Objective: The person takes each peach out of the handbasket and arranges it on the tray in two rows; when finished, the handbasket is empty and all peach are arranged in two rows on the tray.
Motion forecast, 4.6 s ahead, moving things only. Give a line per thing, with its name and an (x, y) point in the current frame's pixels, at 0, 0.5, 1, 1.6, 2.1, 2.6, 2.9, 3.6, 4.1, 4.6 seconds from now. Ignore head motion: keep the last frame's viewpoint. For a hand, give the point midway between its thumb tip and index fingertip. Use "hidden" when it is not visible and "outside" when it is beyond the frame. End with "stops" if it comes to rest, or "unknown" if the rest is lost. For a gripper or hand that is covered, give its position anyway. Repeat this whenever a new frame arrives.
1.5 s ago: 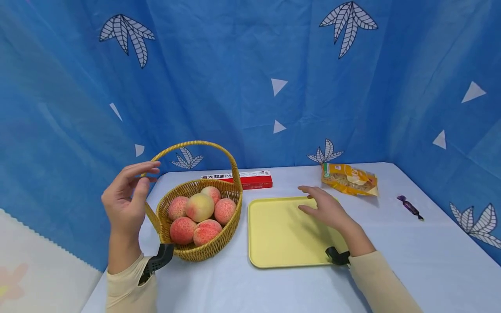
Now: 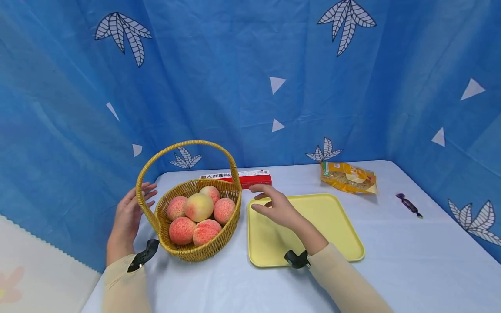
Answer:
left hand: (145, 187) (153, 192) (160, 194) (162, 194) (162, 199) (166, 198) stops
right hand: (250, 198) (234, 198) (217, 199) (204, 202) (203, 202) (202, 204) (200, 201) (195, 205) (197, 205) (199, 201)

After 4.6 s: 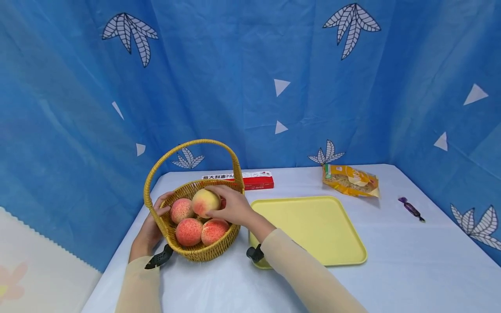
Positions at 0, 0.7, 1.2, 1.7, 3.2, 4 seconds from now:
pale yellow peach: (206, 203) (221, 196) (237, 193) (253, 192) (264, 205) (265, 206)
right hand: (202, 201) (220, 192) (237, 190) (256, 186) (263, 201) (264, 201)

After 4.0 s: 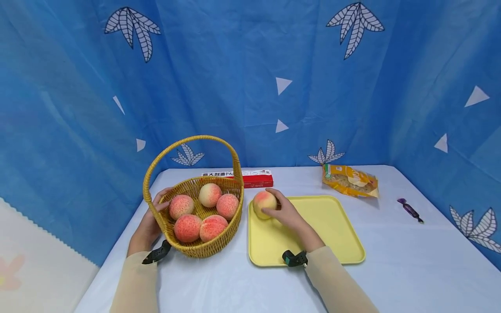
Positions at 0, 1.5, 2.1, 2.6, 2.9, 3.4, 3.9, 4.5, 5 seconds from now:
right hand: (263, 200) (258, 185) (226, 197) (204, 211) (196, 216) (183, 223) (179, 230) stops

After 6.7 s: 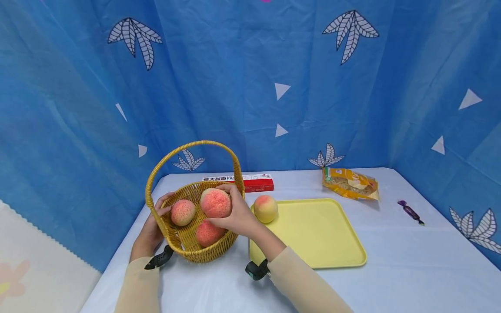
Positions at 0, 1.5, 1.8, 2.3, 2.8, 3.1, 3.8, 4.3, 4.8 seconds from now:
red peach: (215, 204) (266, 191) (276, 187) (289, 190) (294, 200) (294, 205) stops
right hand: (211, 205) (262, 189) (273, 184) (285, 185) (292, 197) (291, 201) stops

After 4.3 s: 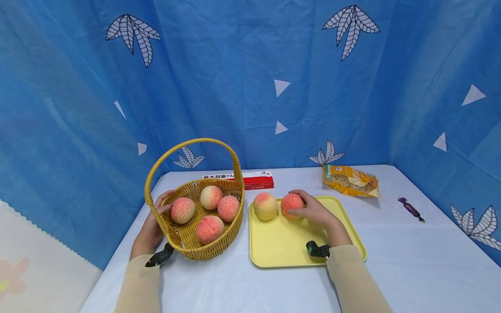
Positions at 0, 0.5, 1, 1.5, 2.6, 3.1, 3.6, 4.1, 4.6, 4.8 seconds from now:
right hand: (289, 202) (289, 201) (289, 194) (280, 188) (241, 200) (222, 209) (213, 218) (207, 226) (202, 230) (201, 229)

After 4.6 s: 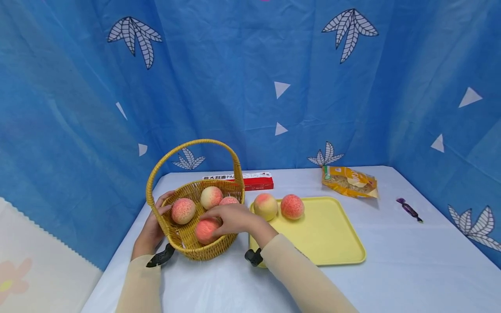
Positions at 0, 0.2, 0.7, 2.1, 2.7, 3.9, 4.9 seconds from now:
pink and cream peach: (208, 230) (207, 231) (205, 231) (205, 219) (209, 215) (245, 201) (277, 190)
right hand: (203, 230) (201, 229) (201, 230) (201, 220) (208, 214) (245, 200) (278, 187)

